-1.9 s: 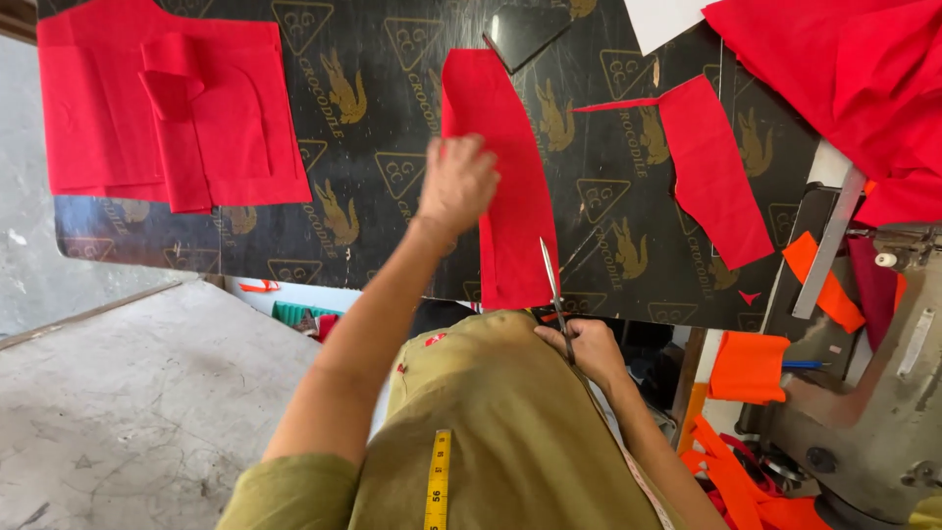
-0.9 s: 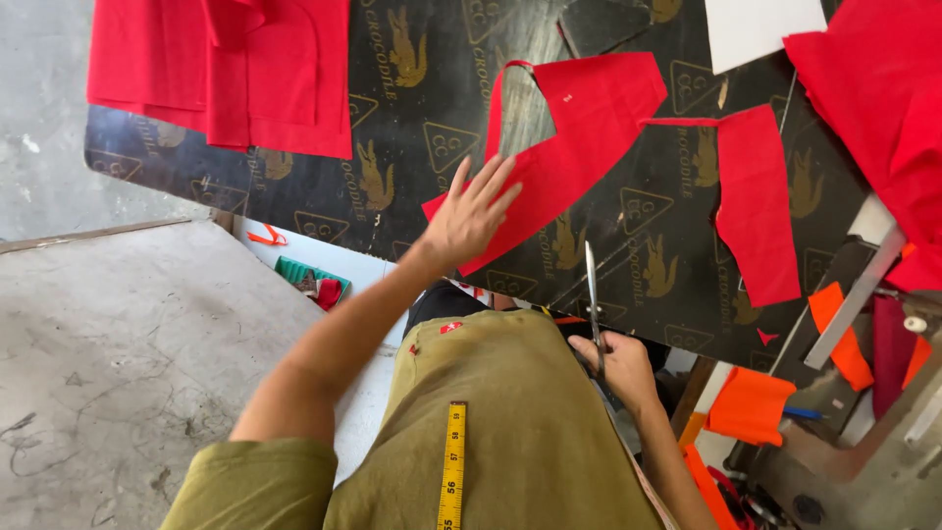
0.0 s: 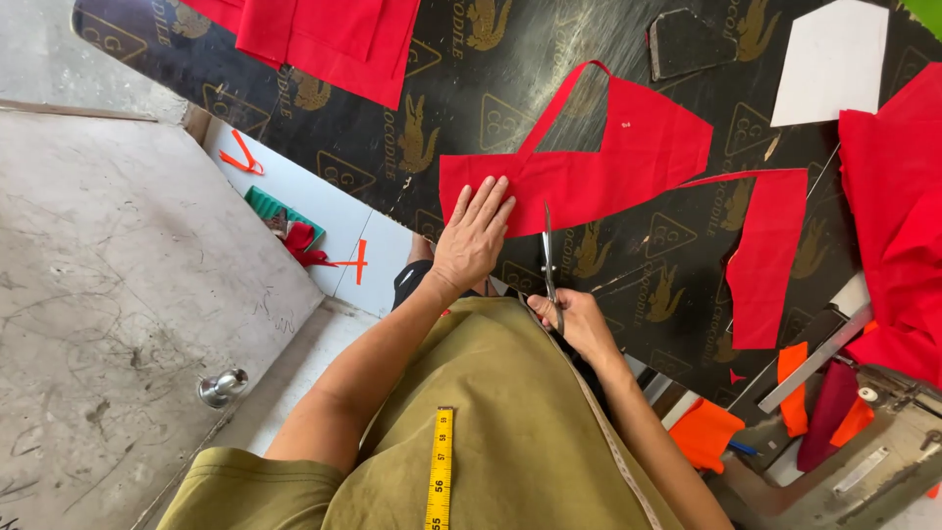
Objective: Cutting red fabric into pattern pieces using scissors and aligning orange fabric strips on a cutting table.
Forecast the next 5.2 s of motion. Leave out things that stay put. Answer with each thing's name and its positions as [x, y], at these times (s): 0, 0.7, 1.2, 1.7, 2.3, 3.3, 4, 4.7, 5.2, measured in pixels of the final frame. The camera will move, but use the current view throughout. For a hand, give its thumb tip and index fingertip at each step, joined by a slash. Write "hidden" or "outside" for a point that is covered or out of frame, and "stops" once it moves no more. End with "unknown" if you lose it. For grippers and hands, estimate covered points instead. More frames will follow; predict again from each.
metal tailor scissors: [549, 274] [557, 258] [556, 221] [553, 264] [614, 281] [620, 271] stops
curved red fabric piece with thin strap: [626, 159] [628, 153] [630, 152] [637, 156] [637, 156] [640, 108] [716, 226] [566, 216] [559, 210]
long red fabric scrap with pointed tail: [768, 255] [768, 255] [768, 255] [768, 255] [768, 255] [814, 255] [556, 146] hidden hidden
red fabric pocket piece: [341, 22] [341, 22] [341, 22] [341, 22] [341, 22] [341, 22] [341, 22] [341, 22] outside
left hand: [505, 225]/[516, 196] [509, 224]/[516, 195] [513, 231]/[516, 195] [396, 221]/[428, 209] [581, 178]/[608, 129] [643, 123]/[643, 112] [556, 174]/[547, 175] [456, 78]/[457, 25] outside
right hand: [531, 297]/[544, 318] [533, 280]/[553, 305] [531, 245]/[550, 269] [524, 290]/[547, 319] [587, 297]/[591, 313] [797, 322]/[813, 309] [721, 254]/[749, 224] [543, 224]/[551, 212] [498, 236]/[511, 219]

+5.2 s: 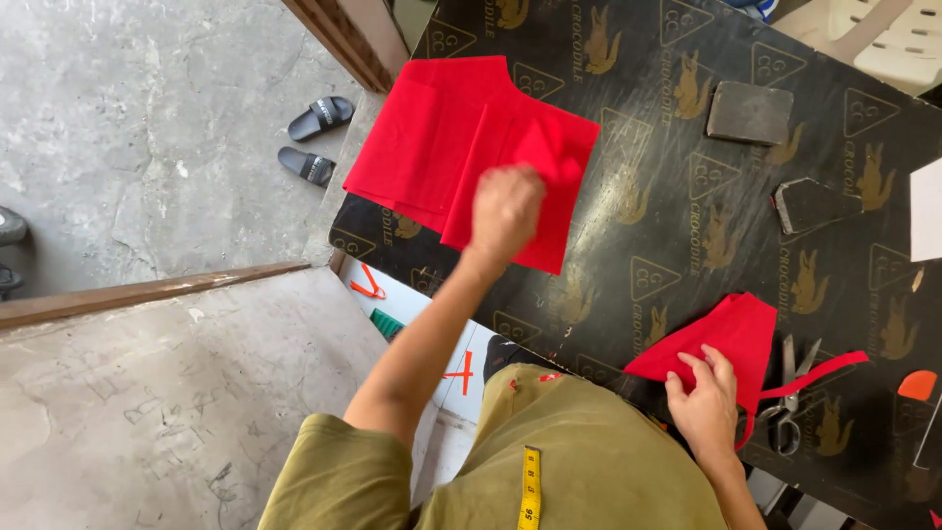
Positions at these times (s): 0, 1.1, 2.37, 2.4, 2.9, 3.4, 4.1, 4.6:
curved red fabric piece with thin strap: [721, 346] [718, 342] [718, 344] [719, 343] [720, 346] [716, 351] [733, 359] outside
stack of red fabric pattern pieces: [468, 159] [468, 159] [468, 159] [468, 159] [476, 158] [471, 135] [533, 111] [530, 102]
red fabric pocket piece: [542, 155] [614, 315] [504, 135] [502, 137] [502, 178] [532, 180] hidden hidden
left hand: [534, 185]/[540, 189] [595, 287]/[601, 280] [500, 109]/[498, 108] [499, 118]/[492, 119] [368, 125]/[363, 147] [368, 114]/[353, 120] [562, 164]/[538, 112] outside
right hand: [673, 376]/[680, 358] [667, 373]/[677, 355] [669, 373]/[680, 357] [668, 373]/[681, 357] [675, 376]/[687, 358] [692, 380]/[698, 365] [755, 379]/[754, 381] outside

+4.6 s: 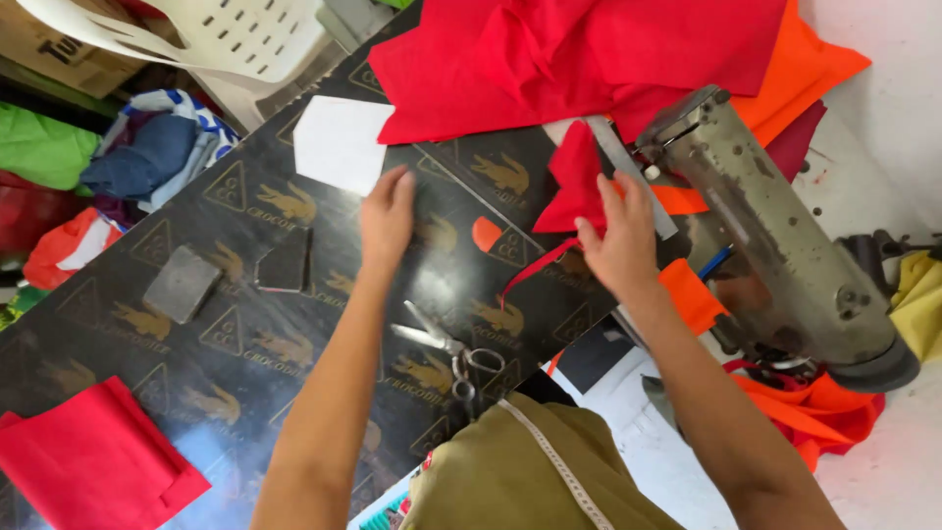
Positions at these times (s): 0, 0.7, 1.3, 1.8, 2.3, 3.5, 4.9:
metal tailor scissors: [455, 350] [463, 285] [521, 280] stops
large notched red fabric sheet: [581, 59] [586, 10] [214, 443] [297, 515] [188, 508] [319, 384] [328, 406]
left hand: [407, 176]/[404, 168] outside outside outside outside outside outside
right hand: [581, 218]/[601, 178] [486, 330]/[477, 307] [396, 394]/[392, 375] [230, 480]/[214, 447] [198, 302]/[198, 302] [502, 350]/[487, 340] [520, 398]/[524, 374]

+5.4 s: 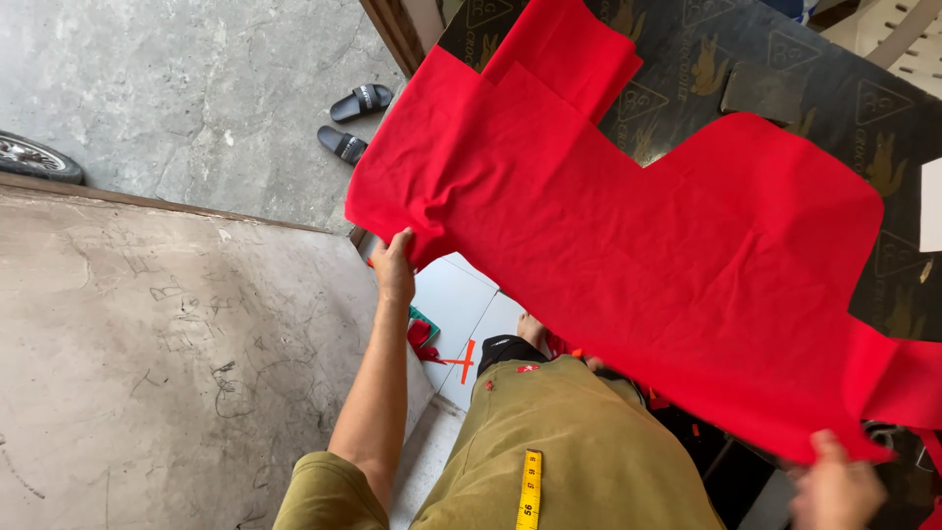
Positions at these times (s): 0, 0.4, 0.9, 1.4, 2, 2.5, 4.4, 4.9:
large notched red fabric sheet: [655, 258] [787, 268] [881, 275] [816, 258] [788, 265] [797, 261] [772, 263] [831, 294]
left hand: [411, 231]/[408, 232] [620, 308]/[599, 309] [627, 278]/[612, 241] [596, 305]/[604, 253] [561, 263]/[551, 265] [564, 238]/[548, 246] unknown

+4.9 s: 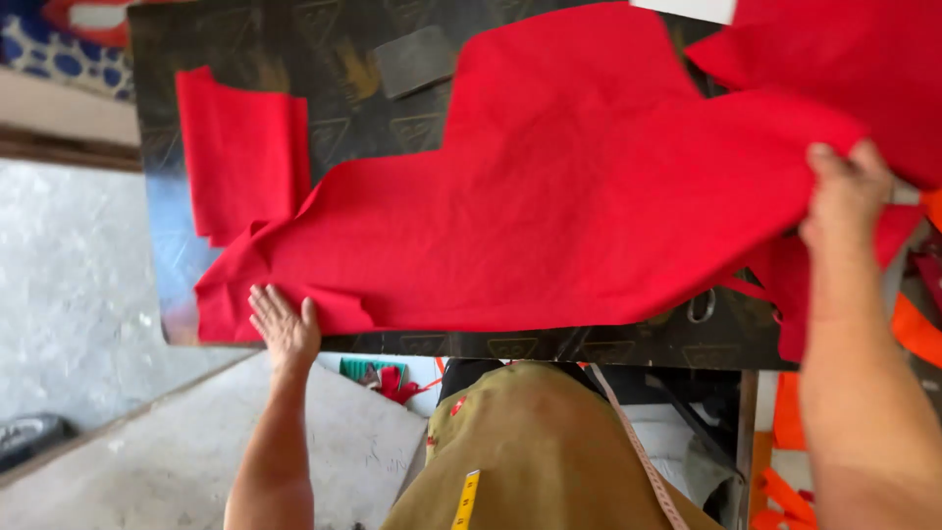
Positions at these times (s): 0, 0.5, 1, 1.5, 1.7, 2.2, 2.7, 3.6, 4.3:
large notched red fabric sheet: [559, 206] [622, 176] [593, 178] [594, 192] [587, 191] [579, 192] [573, 196] [564, 134] [564, 134]
left hand: [309, 300]/[269, 287] [413, 279]/[371, 263] [288, 232]/[253, 213] [358, 300]/[349, 268] [355, 295]/[343, 262] [342, 266]/[330, 262] [365, 297]/[366, 266] unknown
right hand: [818, 149]/[840, 154] [745, 183]/[787, 135] [410, 336]/[406, 301] [416, 311]/[431, 286] [436, 274]/[456, 248] [453, 272]/[440, 255] [389, 298]/[383, 273] [461, 319]/[471, 284] outside

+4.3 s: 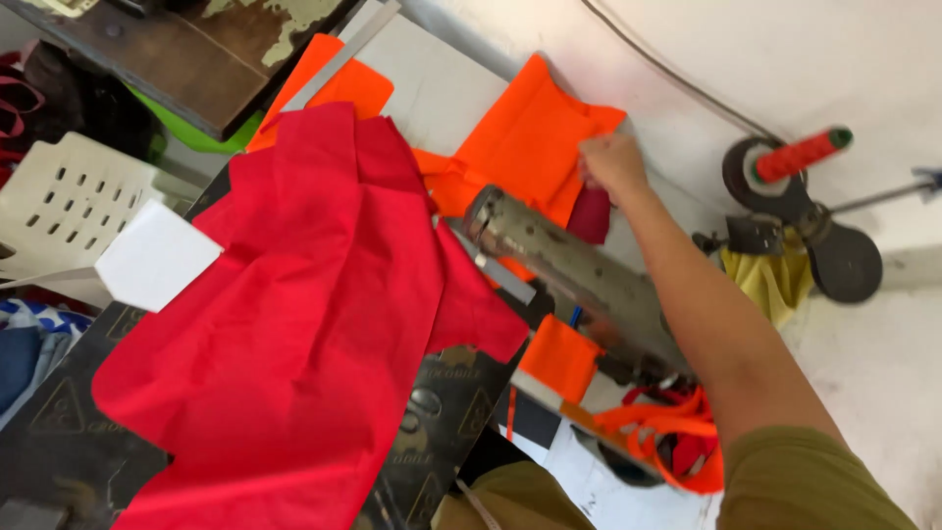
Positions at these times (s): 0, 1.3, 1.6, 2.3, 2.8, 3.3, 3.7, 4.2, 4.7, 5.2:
folded orange fabric panel: [530, 132] [504, 93] [469, 103] [445, 77] [437, 83] [437, 83] [437, 83] hidden hidden hidden
orange fabric strip: hidden hidden hidden [479, 129] [479, 129] [497, 131] [367, 257] outside outside outside
left hand: [255, 470]/[233, 450] [481, 120]/[482, 115] [428, 105]/[426, 129] [425, 100]/[395, 90] [412, 189]/[404, 173] [338, 339]/[339, 328] [280, 498]/[192, 413] outside outside outside
right hand: [578, 141]/[584, 145] [586, 64]/[568, 83] [574, 120]/[572, 135] [554, 143]/[554, 156] [510, 195]/[509, 183] [505, 150]/[509, 155] [292, 352]/[293, 346] outside outside outside

